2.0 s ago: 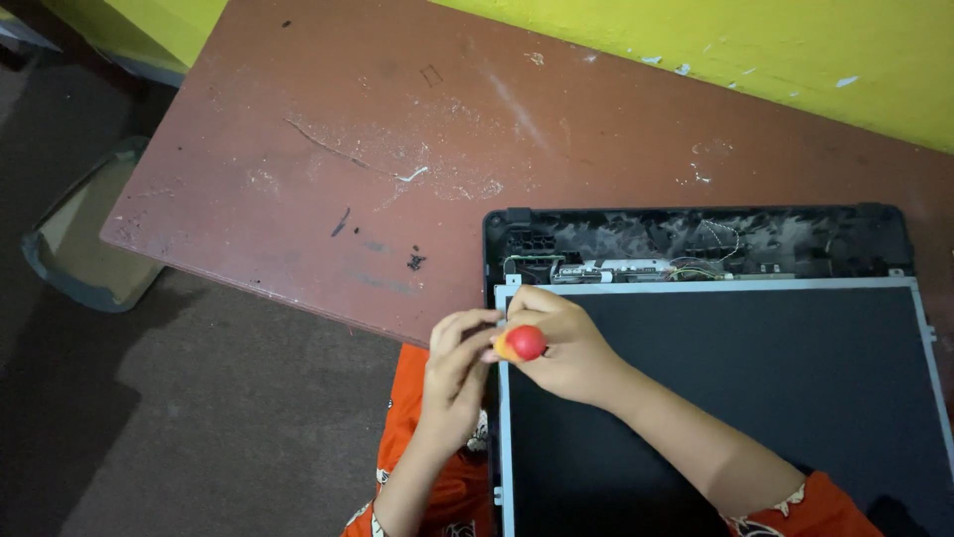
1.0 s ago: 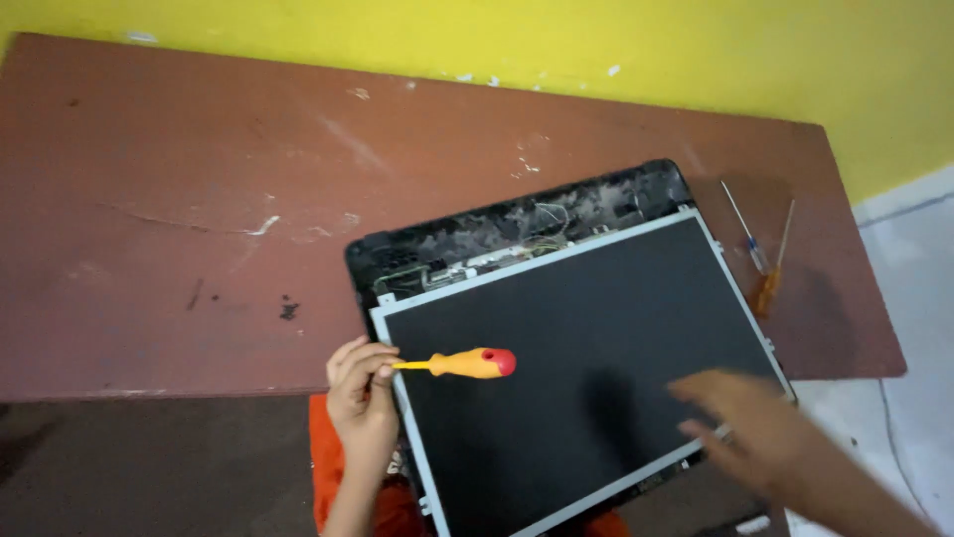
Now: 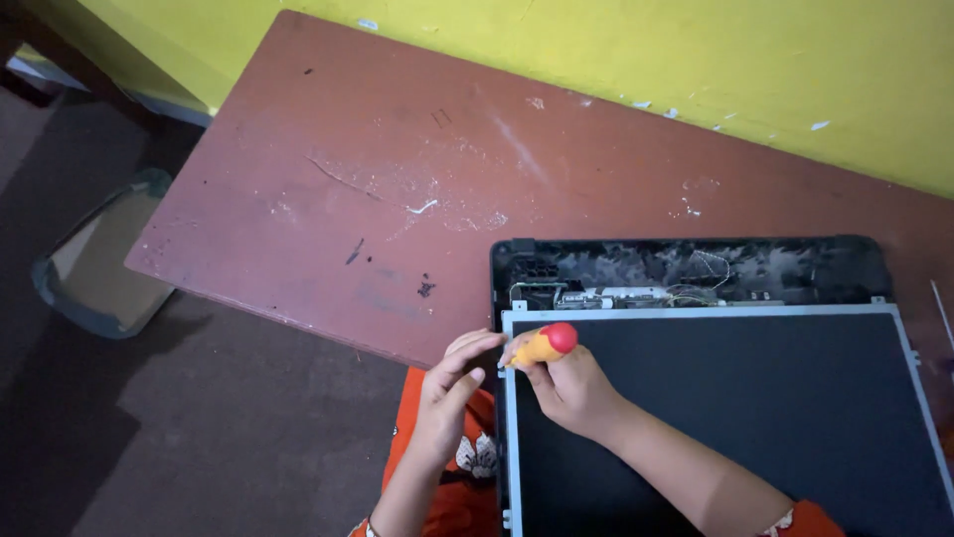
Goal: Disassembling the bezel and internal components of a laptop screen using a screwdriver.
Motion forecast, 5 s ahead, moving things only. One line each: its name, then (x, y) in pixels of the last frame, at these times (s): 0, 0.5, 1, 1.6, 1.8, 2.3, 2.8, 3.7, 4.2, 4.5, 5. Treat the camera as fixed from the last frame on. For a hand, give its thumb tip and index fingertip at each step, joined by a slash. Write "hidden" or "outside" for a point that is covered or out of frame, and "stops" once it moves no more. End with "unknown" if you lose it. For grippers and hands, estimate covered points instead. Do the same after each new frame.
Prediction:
yellow screwdriver with red cap: (538, 348) (535, 347) (532, 388) (509, 355) (516, 363) (509, 370) (502, 350) (550, 379) (616, 310) (640, 312) (625, 322)
tiny black screw: (368, 260) (368, 260) (368, 260) (368, 260) (368, 260) (368, 260) (368, 260) (368, 260) (401, 282) (423, 298) (463, 326)
left hand: (482, 370)/(501, 340) (486, 369)/(503, 343) (539, 405)/(508, 379) (494, 354)/(508, 307) (539, 419)/(507, 357) (525, 378)/(507, 354) (532, 413)/(505, 337) (523, 349)/(536, 347) (359, 263)/(355, 254) (364, 260)/(362, 260) (455, 330)/(455, 325)
right hand: (523, 362)/(510, 361) (515, 366)/(507, 358) (489, 383)/(526, 384) (499, 366)/(507, 369) (492, 371)/(523, 372) (492, 384)/(508, 363) (492, 365)/(504, 361) (502, 367)/(514, 368) (544, 318)/(534, 313) (562, 307)/(553, 301) (542, 336)/(537, 324)

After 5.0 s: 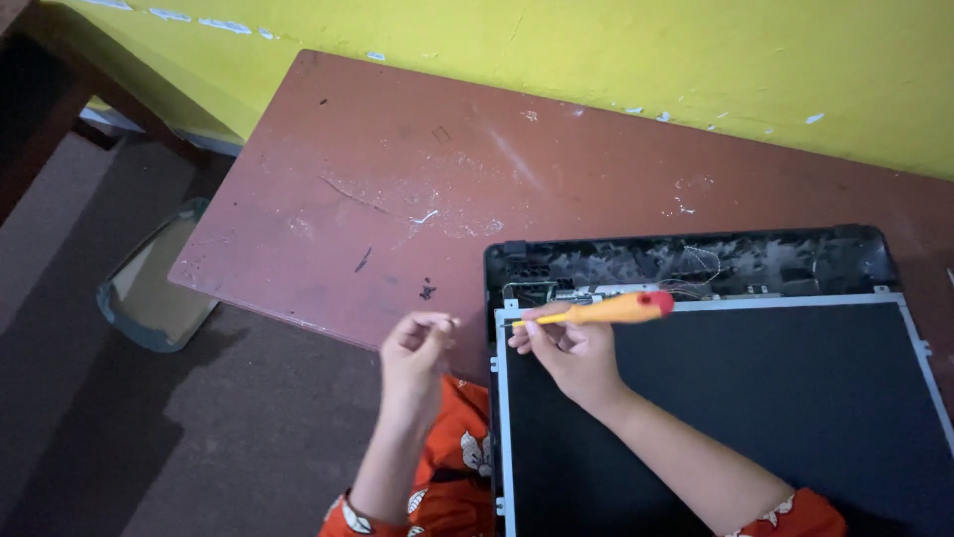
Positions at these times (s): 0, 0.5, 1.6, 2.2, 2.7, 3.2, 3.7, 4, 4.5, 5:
yellow screwdriver with red cap: (604, 312) (600, 335) (574, 250) (560, 260) (533, 277) (531, 272) (504, 276) (519, 277) (522, 279) (499, 269)
tiny black screw: (455, 321) (501, 325) hidden hidden hidden hidden hidden hidden hidden hidden
left hand: (449, 326)/(448, 321) (483, 324)/(472, 310) (514, 363)/(477, 320) (512, 356)/(477, 313) (512, 357)/(476, 312) (532, 302)/(507, 272) (517, 286)/(496, 265) (492, 278)/(508, 246) (531, 305)/(495, 226) (498, 288)/(500, 249)
right hand: (526, 327)/(521, 316) (518, 336)/(514, 325) (530, 282)/(525, 287) (523, 291)/(522, 296) (514, 300)/(517, 297) (520, 295)/(531, 306) (498, 300)/(510, 294) (511, 300)/(509, 288) (516, 291)/(517, 283) (501, 301)/(510, 299)

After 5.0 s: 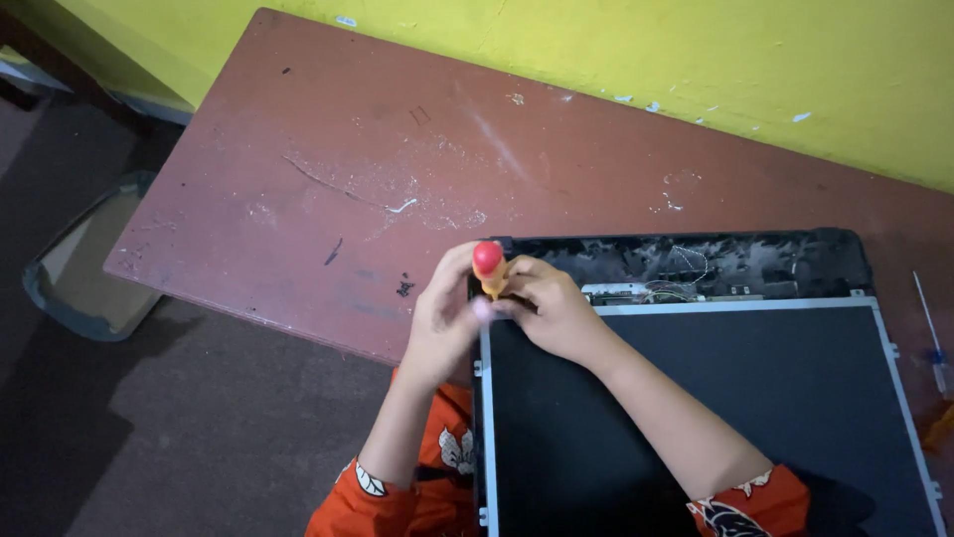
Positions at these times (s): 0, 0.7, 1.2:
yellow screwdriver with red cap: (490, 273) (523, 276) (497, 267)
left hand: (493, 298)/(495, 253) (520, 295)/(498, 281) (482, 279)/(507, 273)

